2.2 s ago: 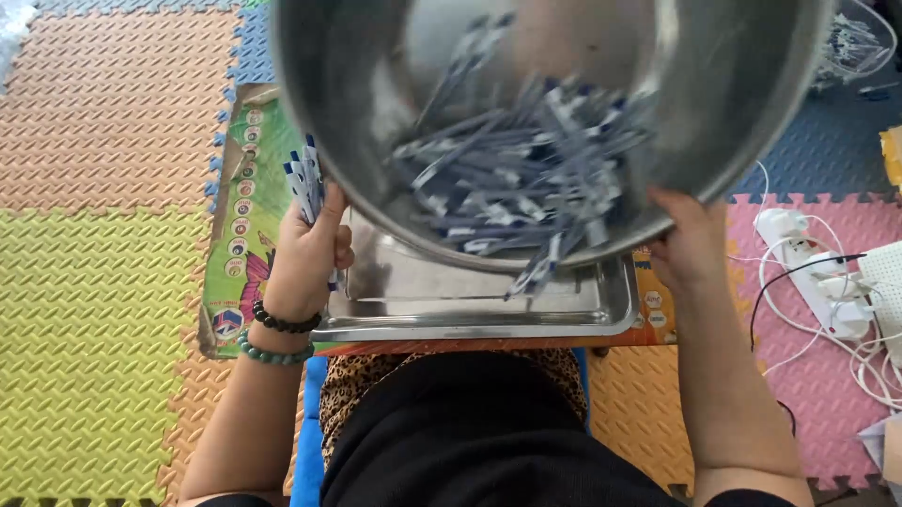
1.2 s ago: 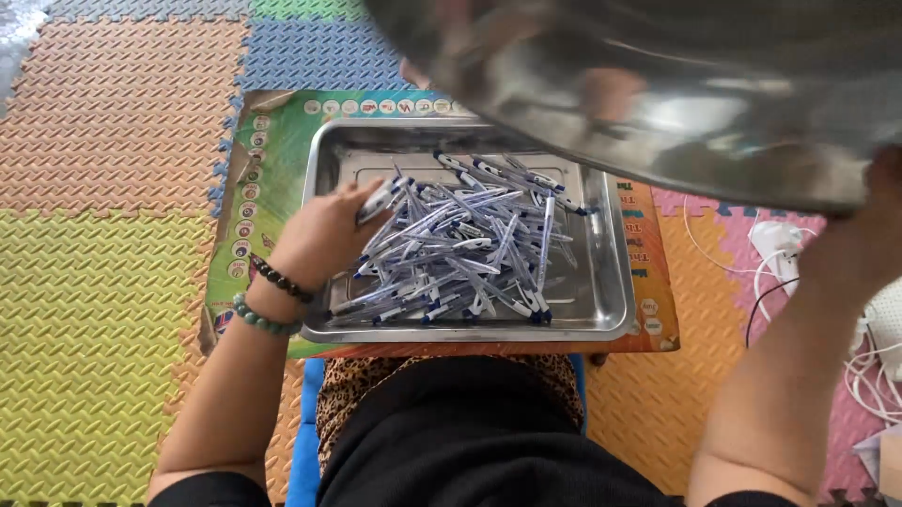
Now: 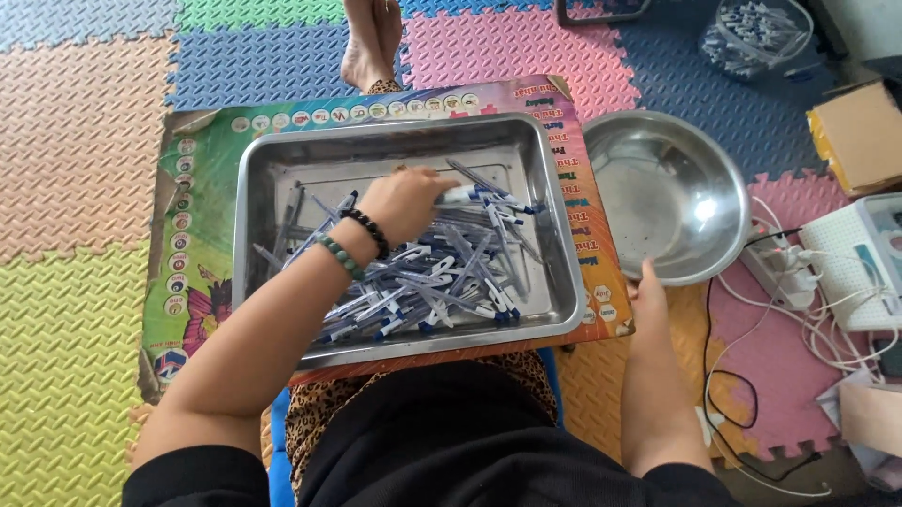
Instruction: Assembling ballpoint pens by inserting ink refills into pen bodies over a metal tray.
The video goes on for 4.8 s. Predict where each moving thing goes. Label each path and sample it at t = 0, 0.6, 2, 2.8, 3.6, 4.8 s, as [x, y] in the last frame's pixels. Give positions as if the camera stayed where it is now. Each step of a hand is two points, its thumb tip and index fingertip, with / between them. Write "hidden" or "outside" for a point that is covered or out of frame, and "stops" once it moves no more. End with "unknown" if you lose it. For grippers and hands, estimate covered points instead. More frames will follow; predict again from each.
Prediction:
round steel bowl: [657, 197] [601, 233] stops
pile of blue and white pens: [416, 268] [403, 278] [419, 271] [402, 275] [389, 296] [389, 296]
small bunch of pens: [454, 194] [419, 259] [376, 245] hidden hidden hidden
clear pen with white clip: hidden hidden hidden [358, 181] [376, 155] [390, 179]
blue ink refill: hidden [642, 112] [502, 173] hidden [457, 101] [436, 149]
left hand: [430, 210]/[450, 190] [422, 276]/[405, 259] [386, 249]/[362, 206] [366, 192]/[365, 179] [386, 155]/[374, 140] [381, 174]/[396, 154]
right hand: [648, 257]/[639, 268] [637, 130]/[633, 103] [500, 188]/[510, 185] [413, 174]/[419, 177] [422, 123]/[420, 101] [382, 169]/[402, 159]

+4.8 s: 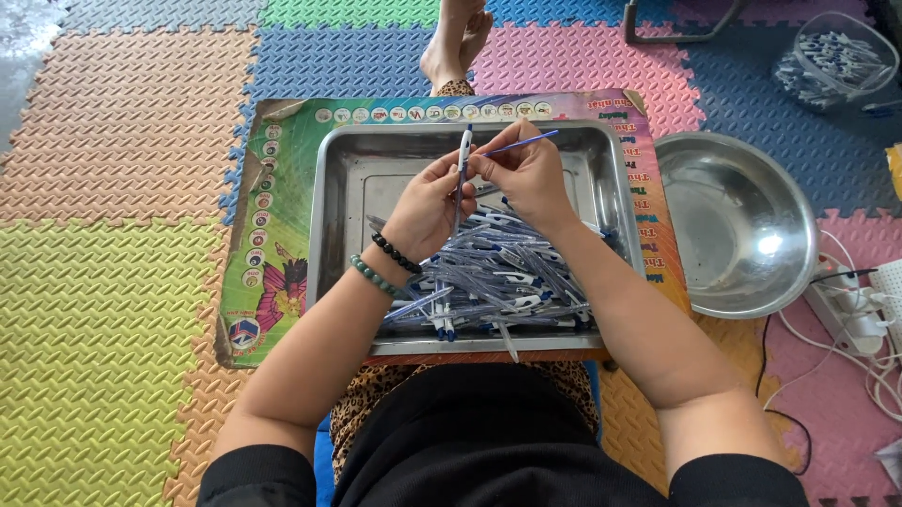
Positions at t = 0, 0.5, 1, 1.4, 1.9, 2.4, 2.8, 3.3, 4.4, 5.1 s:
clear pen with white clip: [462, 172] [461, 173] [474, 180] [469, 187] [448, 186] [434, 181] [437, 194] [432, 204] [413, 165] [440, 174]
blue ink refill: [519, 144] [509, 150] [550, 132] [592, 120] [615, 127] [573, 117] hidden hidden hidden hidden
blue ink refill: hidden hidden hidden [501, 151] [508, 142] [513, 160] [482, 147] hidden hidden hidden
dark blue pen plunger: [469, 128] [467, 133] [490, 144] [521, 131] [553, 119] [551, 136] [548, 150] [545, 170] hidden hidden
left hand: [455, 166]/[470, 148] [454, 170]/[467, 152] [466, 171]/[481, 162] [463, 181]/[478, 176] [443, 183]/[456, 163] [429, 176]/[439, 157] [437, 175]/[446, 152] [440, 184]/[456, 166] [414, 140]/[439, 150] [442, 171]/[448, 152]
right hand: [465, 159]/[484, 152] [466, 170]/[481, 161] [497, 132]/[493, 140] [532, 109]/[527, 118] [577, 96]/[566, 111] [553, 103]/[553, 117] [498, 146]/[498, 130] [470, 161]/[460, 183] [497, 144]/[495, 141] [512, 154]/[503, 138]

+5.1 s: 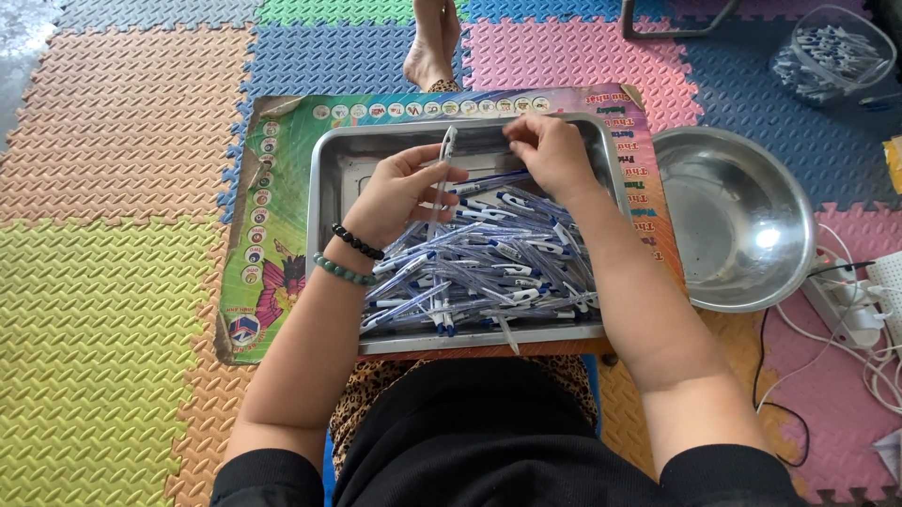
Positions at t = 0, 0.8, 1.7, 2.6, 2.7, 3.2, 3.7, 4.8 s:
clear pen with white clip: [443, 169] [422, 172] [411, 172] stops
blue ink refill: hidden hidden hidden [481, 95] [515, 97] [677, 64] hidden hidden
blue ink refill: hidden [471, 167] [486, 183] stops
clear pen with white clip: hidden hidden hidden [448, 153] [433, 150] [435, 152] [429, 162] [456, 147]
dark blue pen plunger: hidden hidden hidden [433, 127] [421, 112] [450, 142] [448, 151] [472, 127]
left hand: [444, 166]/[450, 148] [401, 171]/[419, 168] [386, 174]/[394, 167] [445, 143]/[444, 134] [431, 128]/[433, 119] [447, 155]/[451, 146] [440, 166]/[442, 156] [453, 161]/[461, 134]
right hand: [514, 149]/[505, 133] [511, 170]/[514, 166] [533, 164]/[529, 162] [523, 109]/[526, 100] [542, 96]/[544, 88] [720, 83]/[733, 76] [733, 163]/[736, 159] [517, 190]/[520, 186]

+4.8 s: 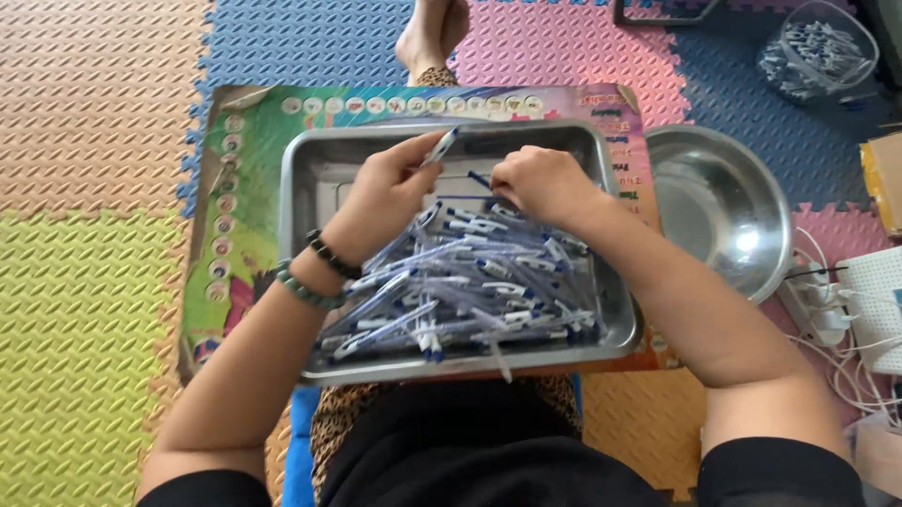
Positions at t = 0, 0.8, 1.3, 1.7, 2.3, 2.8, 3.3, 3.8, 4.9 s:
blue ink refill: [465, 197] [540, 85] [494, 179] [485, 125] [517, 185] [514, 189] [547, 163] [569, 127] [526, 156]
clear pen with white clip: [437, 152] [429, 179] [420, 186] [427, 180] [449, 179] [449, 179] [454, 192] [463, 215] [449, 237]
dark blue pen plunger: [455, 131] [441, 132] [427, 134] [434, 128] [450, 121] [448, 121] [462, 136] [499, 138] hidden
left hand: [434, 168]/[442, 137] [433, 189]/[439, 153] [423, 185]/[427, 156] [428, 190]/[433, 156] [451, 195]/[448, 148] [452, 196]/[443, 148] [456, 204]/[454, 162] [460, 225]/[471, 192] [450, 231]/[462, 184]
right hand: [500, 192]/[504, 188] [507, 143]/[510, 138] [515, 204]/[514, 200] [469, 145]/[477, 141] [459, 188]/[471, 178] [458, 188]/[467, 181] [497, 152]/[504, 139] [518, 117]/[510, 122] [470, 157]/[472, 175]

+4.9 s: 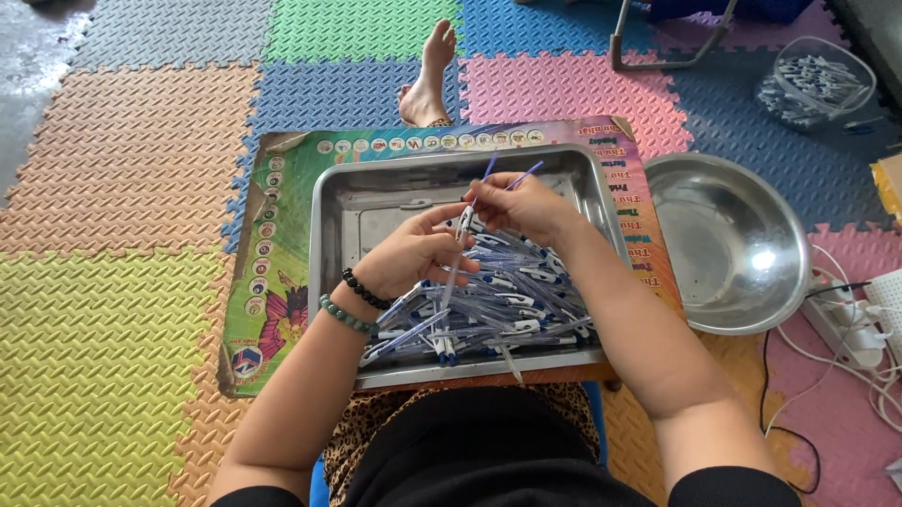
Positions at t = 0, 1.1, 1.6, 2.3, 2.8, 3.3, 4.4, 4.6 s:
blue ink refill: [523, 177] [536, 174] [594, 149] [499, 174] [517, 169] hidden [513, 168] [507, 172]
clear pen with white clip: [457, 251] [444, 247] [387, 164] [411, 193] [410, 189] hidden hidden hidden
blue ink refill: [483, 180] [496, 181] [532, 162] [474, 185] hidden hidden hidden hidden
left hand: [457, 244]/[467, 205] [452, 225]/[466, 209] [392, 179]/[389, 160] [403, 194]/[412, 190] [414, 226]/[409, 222] [437, 220]/[435, 220] [459, 205]/[461, 175] [460, 208]/[459, 174]
right hand: [472, 180]/[476, 197] [486, 186]/[484, 185] [550, 167]/[554, 152] [522, 195]/[510, 181] [516, 191]/[522, 194] [530, 217]/[534, 213] [479, 188]/[476, 184] [467, 200]/[474, 186]

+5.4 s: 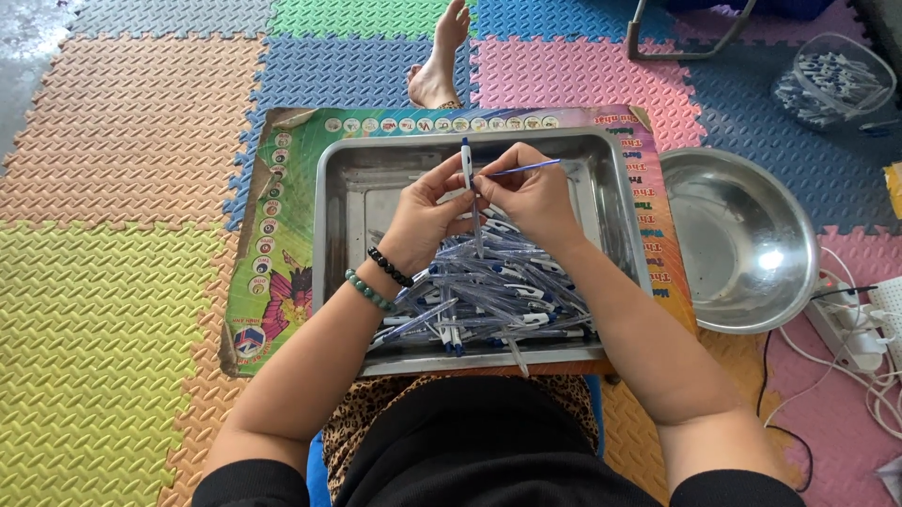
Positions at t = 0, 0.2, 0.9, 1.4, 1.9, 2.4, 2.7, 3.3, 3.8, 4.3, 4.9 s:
blue ink refill: [521, 169] [515, 173] [485, 166] hidden hidden hidden hidden hidden hidden hidden hidden
clear pen with white clip: [472, 193] [469, 191] [458, 193] [476, 210] [475, 211] [471, 217] [469, 229] [442, 213] [433, 217] [432, 221] [427, 192]
dark blue pen plunger: [465, 141] [463, 141] [461, 143] [491, 171] [498, 163] [504, 161] [506, 173] hidden hidden hidden hidden
blue ink refill: hidden hidden hidden hidden hidden hidden hidden [484, 177] [511, 159] [491, 181] [482, 191]
left hand: [470, 194]/[462, 152] [468, 193]/[460, 154] [457, 194]/[458, 162] [476, 214]/[485, 183] [472, 212]/[483, 183] [471, 214]/[484, 185] [472, 214]/[482, 180] [457, 187]/[469, 180] [449, 191]/[463, 175] [450, 198]/[463, 183] [436, 173]/[453, 187]
right hand: [478, 185]/[485, 176] [474, 186]/[481, 177] [515, 181]/[507, 169] [490, 158]/[480, 170] [505, 147]/[491, 154] [519, 141]/[510, 132] [517, 147]/[518, 137] [498, 160]/[487, 154] [514, 150]/[501, 151] [486, 169]/[469, 178] [474, 189]/[466, 198]

